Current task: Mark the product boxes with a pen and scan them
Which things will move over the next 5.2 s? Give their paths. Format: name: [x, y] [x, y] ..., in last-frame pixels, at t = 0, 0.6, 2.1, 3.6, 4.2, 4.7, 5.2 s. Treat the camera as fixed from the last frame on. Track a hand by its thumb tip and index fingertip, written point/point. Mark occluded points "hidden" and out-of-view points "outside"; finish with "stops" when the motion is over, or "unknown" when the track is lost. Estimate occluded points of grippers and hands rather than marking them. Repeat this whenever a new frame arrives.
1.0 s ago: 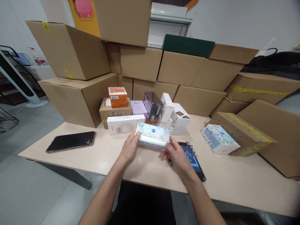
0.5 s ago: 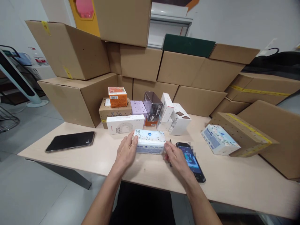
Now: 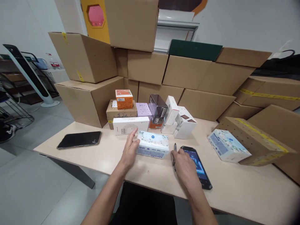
blue and white tissue pack: [153, 144] [154, 144] [150, 141] [142, 142] stops
black and clear pen: [174, 155] [193, 153] [172, 136] [170, 152] stops
black handheld scanner: [197, 167] [197, 167] [197, 167] [195, 167] [190, 164] [161, 157] [160, 157]
left hand: [137, 139]/[137, 129] [150, 152]/[156, 145] [160, 152]/[159, 144] [164, 163]/[169, 163] [164, 157]/[169, 156] [151, 146]/[160, 144] [151, 147]/[160, 145]
right hand: [179, 158]/[172, 157] [184, 147]/[186, 149] [163, 136]/[162, 140] [187, 176]/[212, 170] [183, 174]/[206, 166] [154, 169]/[176, 160] [153, 169]/[175, 159]

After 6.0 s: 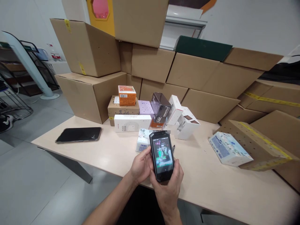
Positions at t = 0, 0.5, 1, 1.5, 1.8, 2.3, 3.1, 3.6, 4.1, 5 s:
blue and white tissue pack: [144, 140] [144, 140] [144, 140] [154, 143] [154, 142] [152, 145] [214, 135] [249, 129] [251, 137] [258, 138]
black handheld scanner: [162, 156] [162, 156] [188, 162] [203, 167] [201, 167] [204, 169] stops
left hand: [152, 146]/[162, 144] [153, 146]/[162, 145] [156, 155]/[160, 146] [146, 147]/[149, 138] [142, 137]/[140, 130] [138, 139]/[140, 132] [142, 142]/[145, 138] [144, 143]/[146, 138] [146, 144]/[147, 139] [137, 139]/[140, 134]
right hand: [152, 168]/[178, 159] [154, 168]/[178, 160] [177, 172]/[206, 167] [196, 172]/[219, 169] [193, 172]/[215, 169] [160, 158]/[161, 138] [211, 139]/[227, 134] [241, 136]/[272, 136] [228, 132]/[241, 127] unknown

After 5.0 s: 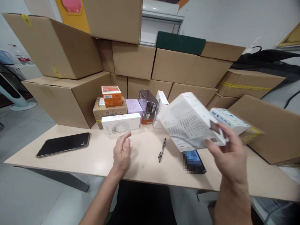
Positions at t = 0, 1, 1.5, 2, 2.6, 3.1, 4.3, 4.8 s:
black and clear pen: [162, 150] [162, 150] [162, 150] [162, 150] hidden hidden [203, 161] [211, 175]
white Super Meal box with chocolate pictures: hidden [143, 150] [146, 152] [144, 143] [143, 147] [142, 147] [154, 137] [155, 147]
left hand: [127, 139]/[130, 134] [119, 161]/[119, 148] [117, 157]/[120, 149] [122, 157]/[122, 144] [126, 160]/[120, 152] [132, 159]/[127, 147] [146, 147]/[143, 133] [146, 156]/[150, 151]

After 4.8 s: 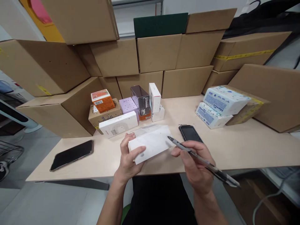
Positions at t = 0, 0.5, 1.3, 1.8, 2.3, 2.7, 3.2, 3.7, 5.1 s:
black and clear pen: [203, 161] [189, 172] [185, 171] [196, 172] [169, 149] [174, 146] stops
black handheld scanner: [190, 134] [190, 134] [190, 134] [190, 134] [190, 134] [190, 136] [184, 139] [114, 159] [125, 148]
white Super Meal box with chocolate pictures: [149, 143] [151, 146] [151, 144] [151, 144] [149, 138] [144, 124] [141, 128] [116, 132] [116, 132]
left hand: [145, 153]/[145, 148] [146, 158]/[149, 152] [145, 157]/[149, 150] [144, 157]/[148, 150] [142, 147]/[142, 136] [142, 135]/[135, 121] [139, 131]/[133, 117] [130, 146]/[134, 139] [133, 129]/[144, 123]
right hand: [182, 152]/[184, 145] [168, 157]/[165, 151] [165, 155]/[162, 150] [175, 153]/[173, 147] [175, 144]/[167, 139] [183, 142]/[196, 132] [184, 146]/[197, 134] [148, 156]/[162, 138] [141, 151]/[153, 135]

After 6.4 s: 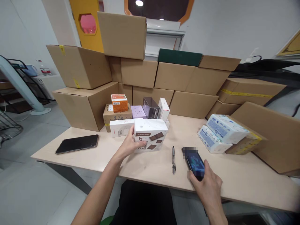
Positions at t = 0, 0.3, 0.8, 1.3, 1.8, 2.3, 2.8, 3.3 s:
white Super Meal box with chocolate pictures: [150, 134] [151, 134] [181, 146] [199, 129] [203, 130] stops
flat white box with red logo: [164, 109] [164, 109] [164, 109] [164, 109] [164, 109] [177, 108] [146, 153] [147, 149]
left hand: [147, 142]/[139, 124] [145, 141]/[138, 126] [168, 148]/[168, 139] [156, 156]/[157, 149] [153, 158]/[155, 154] [150, 157]/[153, 151] [128, 142]/[128, 138] [132, 145]/[128, 140]
right hand: [191, 170]/[205, 160] [189, 167]/[201, 160] [197, 167]/[207, 152] [202, 134]/[215, 129] [174, 117]/[181, 108] [181, 117]/[185, 110] [166, 154]/[165, 146] [163, 150]/[167, 139]

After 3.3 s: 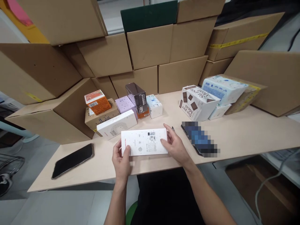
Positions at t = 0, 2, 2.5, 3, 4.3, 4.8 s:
black and clear pen: [173, 129] [173, 129] [173, 129] [173, 129] [168, 132] [165, 135]
flat white box with red logo: [144, 142] [142, 146] [142, 147] stops

